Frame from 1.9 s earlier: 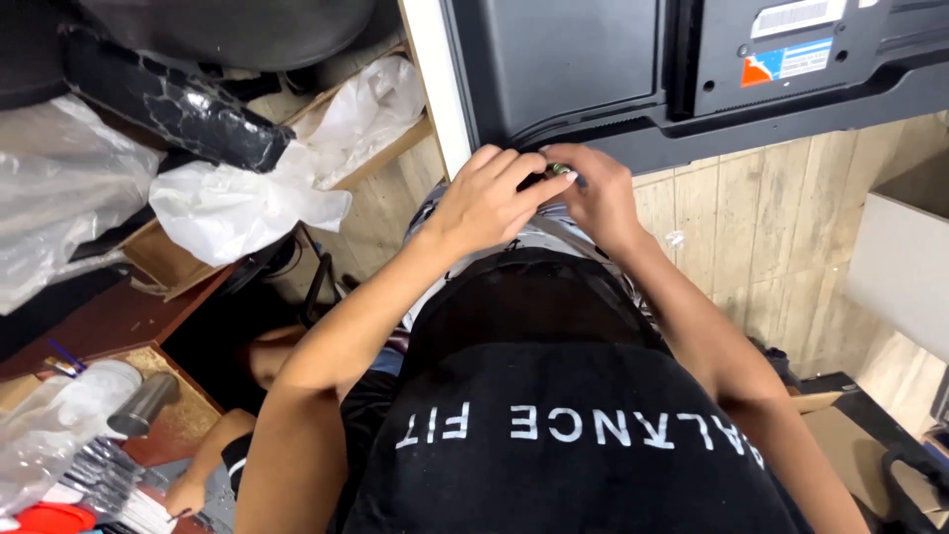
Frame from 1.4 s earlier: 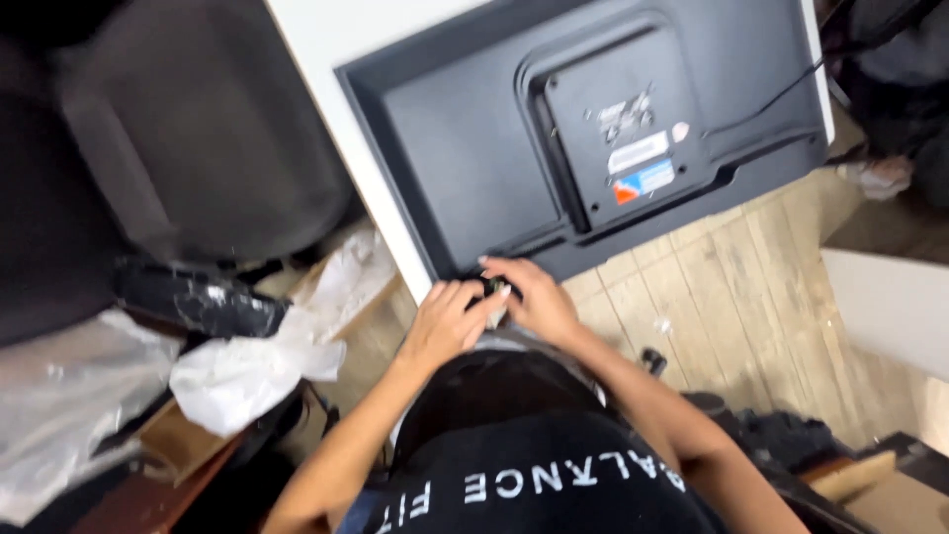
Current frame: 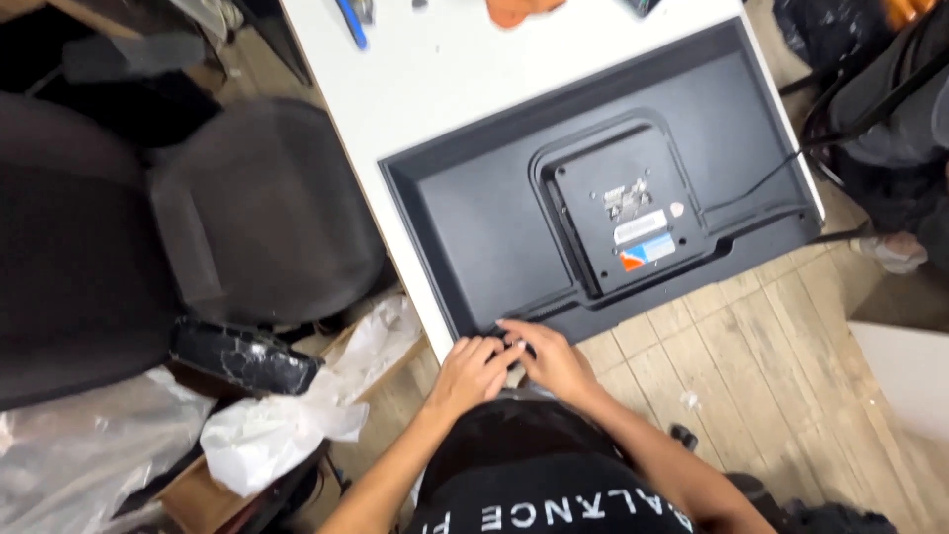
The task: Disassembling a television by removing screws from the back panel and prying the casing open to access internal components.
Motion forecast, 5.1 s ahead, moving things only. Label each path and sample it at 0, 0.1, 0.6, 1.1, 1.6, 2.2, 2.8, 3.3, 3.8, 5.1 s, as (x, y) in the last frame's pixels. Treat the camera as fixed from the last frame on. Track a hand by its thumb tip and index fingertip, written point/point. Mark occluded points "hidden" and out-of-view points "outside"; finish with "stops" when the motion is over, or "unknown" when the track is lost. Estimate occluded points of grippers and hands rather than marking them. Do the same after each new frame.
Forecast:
black flat-screen television: (601, 193) (601, 193) (601, 193) (601, 193) (601, 193) (603, 222) (600, 202) stops
small green screwdriver: (515, 341) (513, 343) (533, 334) (537, 330) (555, 317) (542, 333) (533, 320) (493, 253) (497, 200) (483, 245)
left hand: (505, 363)/(520, 350) (505, 362)/(521, 349) (476, 343)/(485, 333) (498, 350)/(498, 331) (518, 328)/(521, 322) (430, 327)/(444, 319) (431, 297)/(435, 282) (418, 202)/(416, 202) (376, 35)/(370, 29) (415, 290)/(411, 282)
right hand: (517, 349)/(503, 323) (515, 351)/(501, 323) (532, 340)/(531, 324) (533, 335)/(540, 317) (550, 321)/(564, 303) (538, 333)/(550, 318) (532, 322)/(540, 304) (490, 247)/(493, 236) (491, 202)/(486, 206) (482, 230)/(477, 237)

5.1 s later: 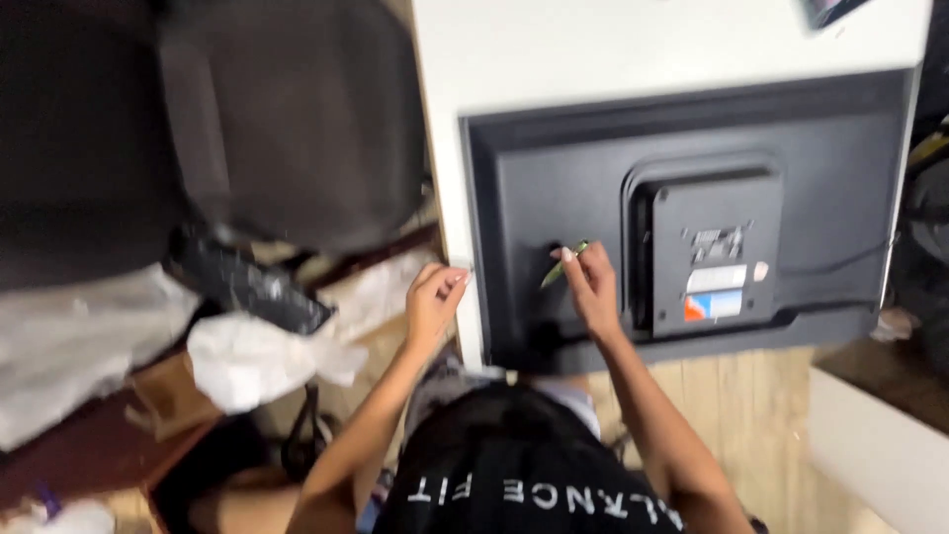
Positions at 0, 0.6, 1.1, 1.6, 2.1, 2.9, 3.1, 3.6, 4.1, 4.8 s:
small green screwdriver: (560, 266) (515, 392) (506, 392) (511, 393) (512, 389) (512, 399) (508, 396) (511, 389) (509, 388) hidden
left hand: (465, 282)/(464, 273) (491, 385)/(487, 363) (496, 378)/(490, 364) (491, 381)/(486, 370) (501, 368)/(496, 360) (496, 363)/(499, 360) (498, 361)/(503, 360) (493, 415)/(504, 414) (492, 401)/(502, 400) (501, 383)/(523, 400)
right hand: (567, 251)/(555, 254) (508, 398)/(507, 385) (504, 400)/(504, 388) (508, 398)/(510, 387) (511, 390)/(515, 383) (507, 394)/(514, 388) (502, 394)/(509, 388) (507, 392)/(505, 382) (501, 383)/(513, 382) (511, 389)/(518, 372)

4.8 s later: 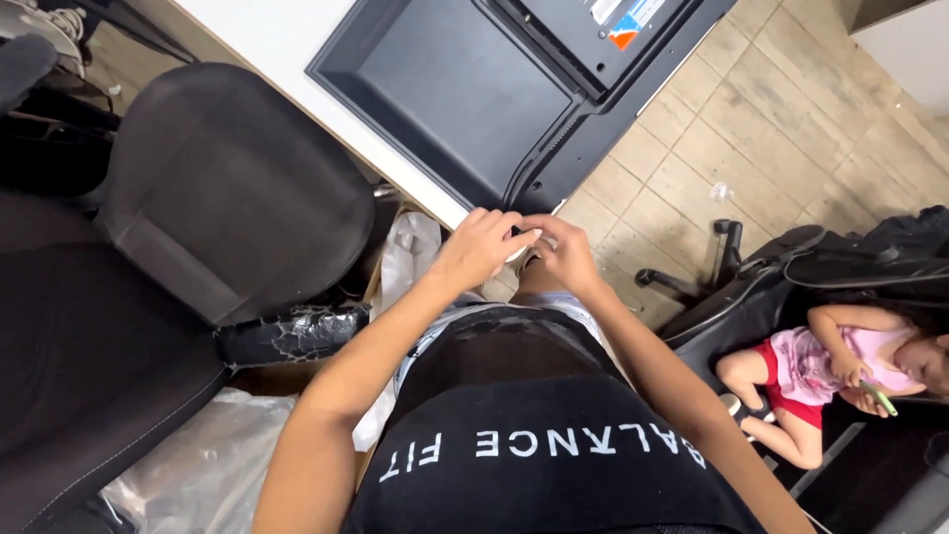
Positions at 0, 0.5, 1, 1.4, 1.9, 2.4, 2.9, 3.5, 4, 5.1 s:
small green screwdriver: hidden hidden (533, 230) (529, 228) (525, 227) (526, 231) (519, 244) (533, 247) (526, 240) (529, 241)
left hand: (510, 236)/(536, 232) (516, 237)/(540, 236) (515, 235)/(537, 236) (515, 234)/(531, 238) (513, 240)/(532, 238) (509, 242)/(532, 243) (522, 243)/(531, 259) (531, 230)/(541, 242) stops
right hand: (530, 239)/(521, 221) (524, 245)/(524, 197) (528, 238)/(535, 201) (526, 236)/(528, 211) (529, 241)/(520, 207) (520, 243)/(524, 216) (528, 248)/(514, 243) (542, 248)/(549, 243) (533, 243)/(524, 237) (530, 243)/(531, 235)

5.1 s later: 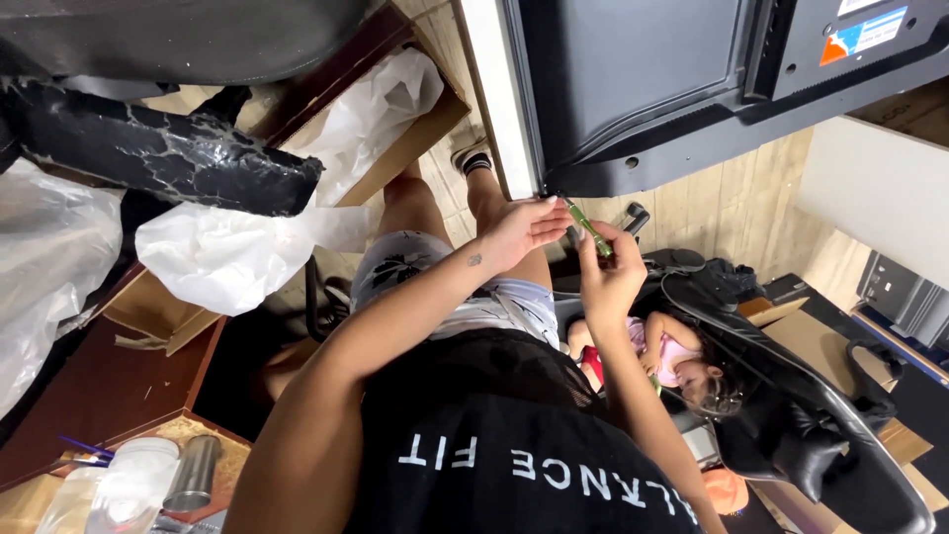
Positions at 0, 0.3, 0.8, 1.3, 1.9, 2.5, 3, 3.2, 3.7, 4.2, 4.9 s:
black flat-screen television: (719, 71) (719, 71) (719, 71) (719, 71) (719, 71) (719, 71) (719, 71) (719, 71) outside outside outside
small green screwdriver: (586, 227) (590, 230) (614, 236) outside outside outside outside outside (737, 227) (718, 286) (770, 300)
left hand: (562, 194)/(566, 203) (556, 186)/(565, 201) (567, 157)/(568, 165) outside outside outside outside outside (564, 159)/(577, 120) (642, 212)/(680, 159) (637, 197)/(660, 143)
right hand: (585, 231)/(593, 224) (591, 236)/(596, 229) (615, 243)/(622, 236) outside outside outside outside outside (731, 235)/(748, 220) (719, 283)/(726, 275) (767, 300)/(769, 292)

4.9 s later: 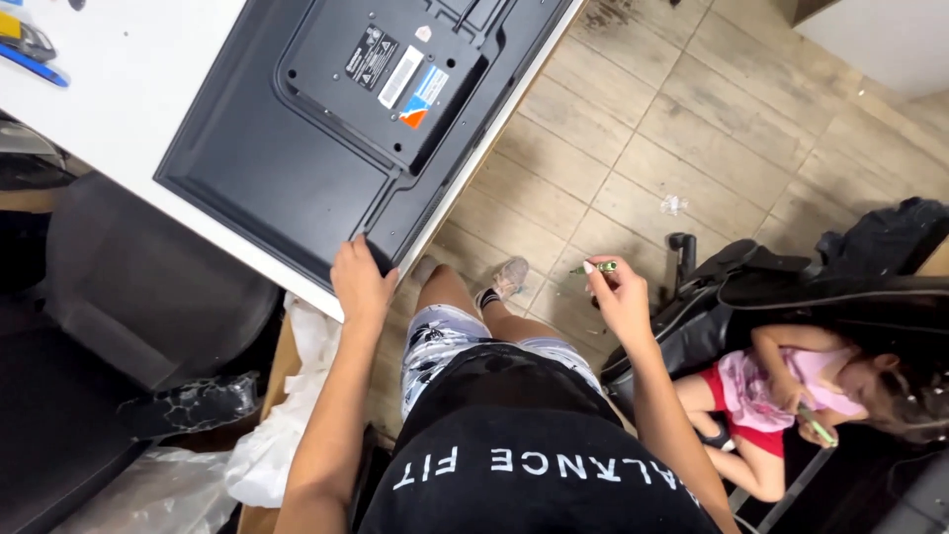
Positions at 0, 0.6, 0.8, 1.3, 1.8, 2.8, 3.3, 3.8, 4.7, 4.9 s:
black flat-screen television: (363, 96) (363, 83) (363, 83) (356, 84) (371, 87) outside outside stops
small green screwdriver: (596, 267) (605, 125) (624, 36) outside outside outside outside outside outside outside
left hand: (394, 273)/(359, 238) (413, 244)/(370, 217) (412, 252)/(375, 225) (415, 250)/(378, 230) (426, 223)/(375, 208) (553, 6)/outside (548, 1)/outside (548, 2)/outside outside outside
right hand: (590, 269)/(588, 260) (599, 129)/(596, 119) (621, 40)/(616, 25) outside outside outside outside outside outside outside

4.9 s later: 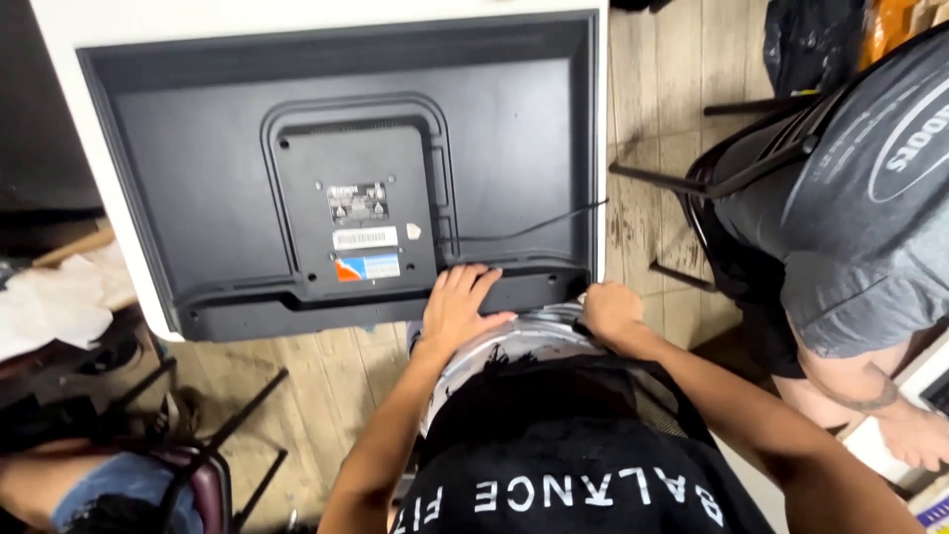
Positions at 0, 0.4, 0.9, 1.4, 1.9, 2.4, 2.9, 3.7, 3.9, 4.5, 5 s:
left hand: (513, 317)/(499, 272) (513, 318)/(500, 272) (513, 318)/(499, 273) (513, 317)/(498, 273) (511, 315)/(497, 274) (514, 314)/(499, 271) (514, 314)/(501, 273) (606, 323)/(608, 319) (607, 316)/(604, 314) (610, 326)/(609, 310) (610, 315)/(612, 310)
right hand: (593, 304)/(597, 310) (596, 295)/(591, 311) (590, 299)/(594, 313) (587, 301)/(588, 306) (583, 312)/(590, 314) (602, 294)/(610, 294) (608, 308)/(606, 301) (601, 310)/(606, 310) (597, 313)/(604, 304) stops

